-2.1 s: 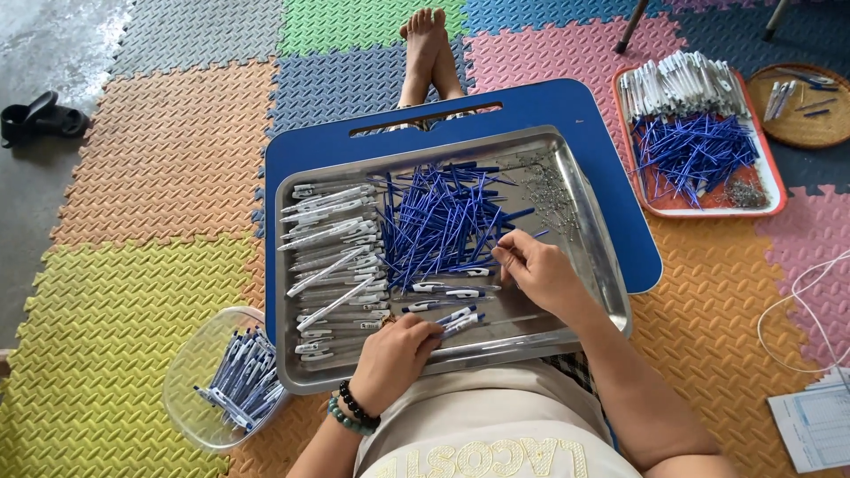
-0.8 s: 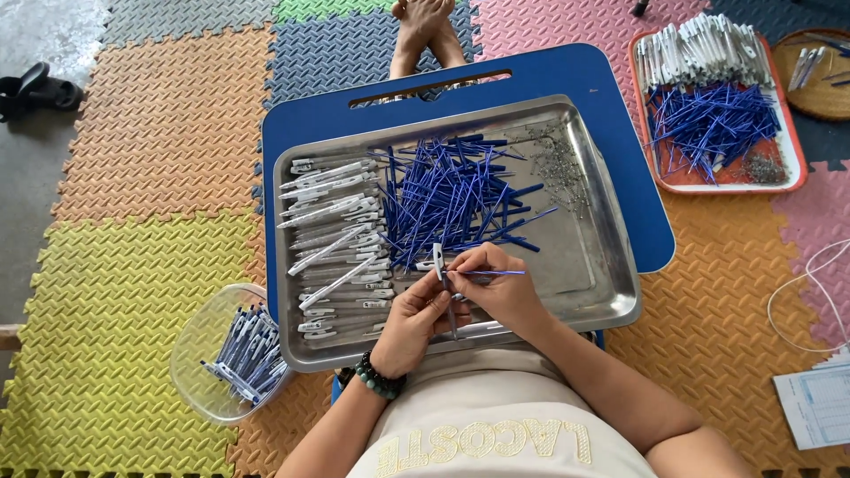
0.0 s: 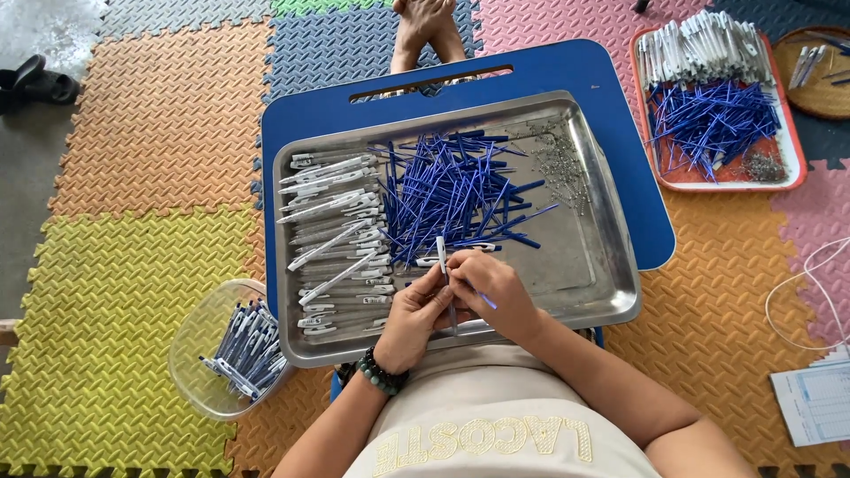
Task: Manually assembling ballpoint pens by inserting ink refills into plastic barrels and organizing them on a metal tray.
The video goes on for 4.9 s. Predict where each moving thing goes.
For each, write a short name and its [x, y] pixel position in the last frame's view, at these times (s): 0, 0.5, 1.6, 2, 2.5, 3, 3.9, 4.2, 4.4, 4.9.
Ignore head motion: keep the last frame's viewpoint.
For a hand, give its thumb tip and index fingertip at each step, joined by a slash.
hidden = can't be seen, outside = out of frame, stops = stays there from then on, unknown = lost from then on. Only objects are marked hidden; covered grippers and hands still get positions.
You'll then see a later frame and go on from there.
white-clip pen barrel: [445, 276] [450, 288] [452, 296] [429, 299] [419, 309] [346, 257] hidden hidden hidden hidden
blue ink refill: hidden hidden hidden hidden [469, 249] [542, 192] [605, 138] [577, 159] [517, 247] [516, 240]
left hand: [448, 287]/[446, 259] [449, 294]/[455, 266] [449, 296]/[443, 257] [426, 286]/[439, 287] [416, 297]/[427, 300] [342, 264]/[341, 242] [378, 264]/[361, 233] [378, 272]/[364, 234] [389, 282]/[370, 242] [449, 312]/[450, 303]
right hand: [449, 278]/[454, 279] [470, 224]/[489, 188] [473, 227]/[461, 223] [462, 254]/[447, 249] [474, 244]/[455, 242] [558, 180]/[540, 188] [602, 127]/[588, 139] [577, 168]/[561, 163] [517, 264]/[515, 253] [515, 234]/[505, 251]

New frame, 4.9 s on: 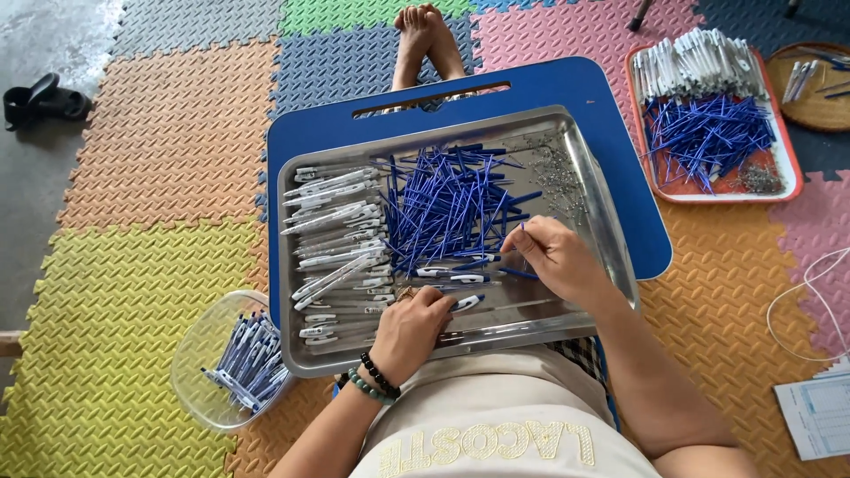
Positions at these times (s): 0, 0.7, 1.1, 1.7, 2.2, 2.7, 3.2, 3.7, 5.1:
white-clip pen barrel: [454, 308] [447, 277] [447, 277] [450, 283] [443, 294] [445, 303] [448, 303] [450, 313] [431, 305]
blue ink refill: [515, 239] [484, 245] [480, 257] [489, 267] [495, 238] hidden hidden hidden hidden
dark blue pen plunger: hidden hidden hidden hidden hidden hidden [456, 253] [477, 247] hidden
left hand: [450, 312]/[451, 303] [446, 284]/[444, 258] [443, 284]/[441, 259] [447, 288]/[442, 262] [449, 298]/[451, 271] [454, 303]/[458, 277] [456, 304]/[462, 277] [459, 317]/[467, 292] [433, 298]/[449, 292]
right hand: [514, 233]/[504, 251] [462, 264]/[467, 254] [453, 270]/[468, 260] [451, 277]/[459, 271] [469, 266]/[470, 225] [477, 247]/[493, 194] [456, 253]/[453, 259] [490, 215]/[477, 224] [476, 245]/[468, 245]

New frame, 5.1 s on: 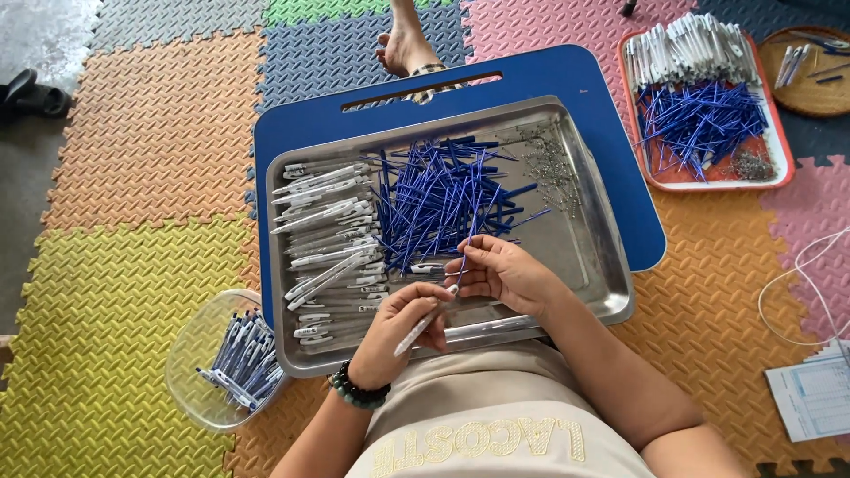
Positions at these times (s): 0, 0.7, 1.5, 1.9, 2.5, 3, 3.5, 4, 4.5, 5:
white-clip pen barrel: [425, 320] [392, 296] hidden hidden hidden hidden hidden hidden hidden hidden
white-clip pen barrel: hidden hidden [441, 283] [441, 283] [441, 283] [441, 283] [439, 291] [450, 298] stops
blue ink refill: [466, 250] [483, 257] [517, 261] [486, 247] [480, 258] [478, 291] [479, 273] stops
left hand: [429, 300]/[445, 294] [374, 280]/[388, 267] [365, 257]/[358, 224] [382, 278]/[377, 240] [384, 273]/[377, 237] [417, 283]/[417, 259] [436, 286]/[429, 267] [449, 296]/[450, 269] [448, 294]/[446, 264] [447, 295]/[443, 266]
right hand: [472, 246]/[463, 246] [489, 234]/[483, 246] [525, 261]/[522, 256] [495, 249]/[497, 240] [506, 249]/[507, 243] [484, 299]/[492, 291] [468, 271]/[473, 276] [450, 296]/[459, 287] [452, 285]/[461, 280] [447, 282]/[458, 280]

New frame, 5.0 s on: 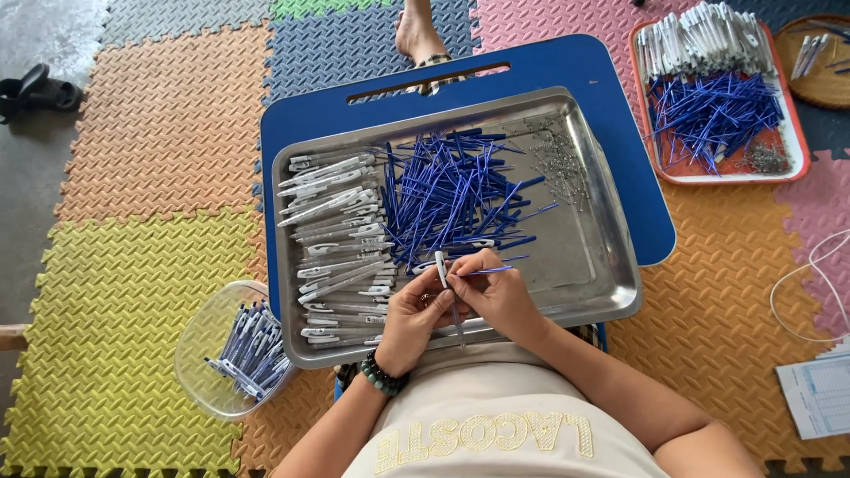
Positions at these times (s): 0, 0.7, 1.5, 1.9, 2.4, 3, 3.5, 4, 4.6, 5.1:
white-clip pen barrel: [449, 295] [448, 297] [449, 296] [457, 306] [453, 311] [448, 317] [342, 267] hidden hidden hidden
blue ink refill: hidden hidden hidden hidden [458, 241] [464, 232] [571, 154] [578, 160] [533, 201] [499, 245]
left hand: [447, 293]/[444, 263] [446, 296]/[443, 267] [449, 296]/[444, 267] [456, 305]/[455, 276] [454, 304]/[451, 267] [446, 302]/[449, 273] [336, 254]/[320, 247] [374, 256]/[366, 243] [433, 274]/[435, 256] [428, 274]/[416, 257]
right hand: [447, 279]/[459, 277] [450, 281]/[460, 280] [453, 226]/[460, 207] [467, 210]/[461, 223] [517, 175]/[515, 167] [459, 241]/[454, 242] [554, 160]/[566, 169] [559, 163]/[562, 165] [508, 217]/[514, 209] [467, 263]/[472, 254]

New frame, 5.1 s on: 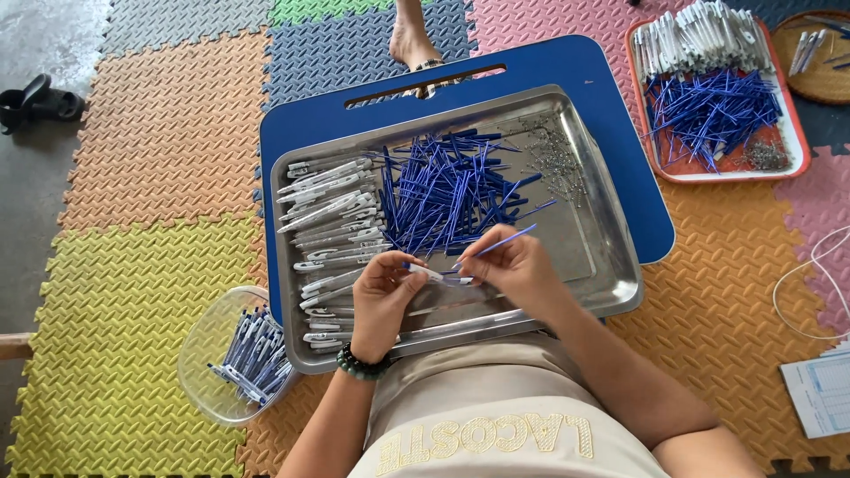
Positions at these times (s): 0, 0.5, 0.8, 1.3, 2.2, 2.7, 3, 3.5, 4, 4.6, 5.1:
white-clip pen barrel: [433, 275] [438, 293] [439, 296] [439, 296] [440, 315] [412, 299] [416, 311] [357, 266] hidden hidden hidden
blue ink refill: [495, 246] [477, 269] [474, 274] [465, 304] hidden hidden hidden hidden hidden hidden hidden
blue ink refill: hidden hidden hidden hidden hidden hidden hidden [537, 170] [599, 154] [597, 163] [600, 157]
left hand: [425, 276]/[413, 259] [414, 268]/[416, 246] [416, 270]/[415, 247] [421, 271]/[416, 250] [438, 285]/[446, 270] [403, 266]/[410, 253] [411, 271]/[422, 262] [323, 245]/[320, 246] [428, 256]/[427, 255] [460, 257]/[459, 258] [460, 265]/[455, 264]
right hand: [464, 264]/[469, 255] [440, 282]/[448, 276] [440, 285]/[447, 280] [441, 297]/[439, 296] [449, 236]/[445, 242] [447, 231]/[429, 236] [440, 249]/[424, 255] [515, 185]/[512, 182] [571, 156]/[564, 163] [569, 162]/[577, 162] [579, 148]/[588, 157]

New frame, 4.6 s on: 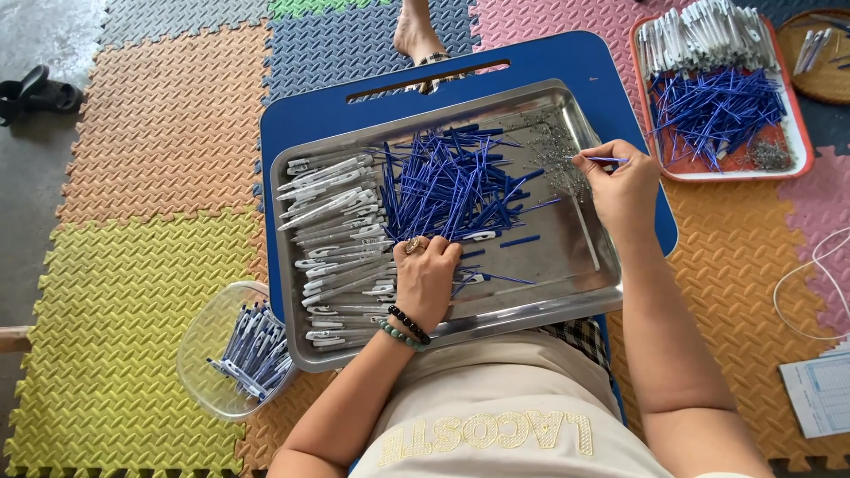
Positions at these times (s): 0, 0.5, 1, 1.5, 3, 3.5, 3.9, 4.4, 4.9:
white-clip pen barrel: [470, 236] [466, 238] [469, 254] [420, 244] [445, 266] [439, 273] [457, 295] [461, 300] [461, 314]
blue ink refill: [602, 159] [605, 153] [593, 159] [549, 198] [485, 264] [490, 223] hidden hidden hidden
dark blue pen plunger: hidden hidden hidden hidden hidden hidden [459, 244] [478, 233] [520, 193]
left hand: [462, 253]/[461, 254] [462, 261]/[457, 260] [472, 255]/[471, 246] [430, 250]/[430, 237] [448, 273]/[437, 238] [440, 271]/[432, 240] [458, 287]/[456, 254] [462, 296]/[467, 265] [465, 312]/[471, 251]
right hand: [573, 158]/[581, 158] [584, 144]/[593, 153] [577, 152]/[566, 160] [511, 195]/[513, 195] [447, 262]/[452, 259] [460, 247]/[480, 208] [455, 237]/[456, 246] [491, 209]/[474, 213] [546, 185]/[526, 179]

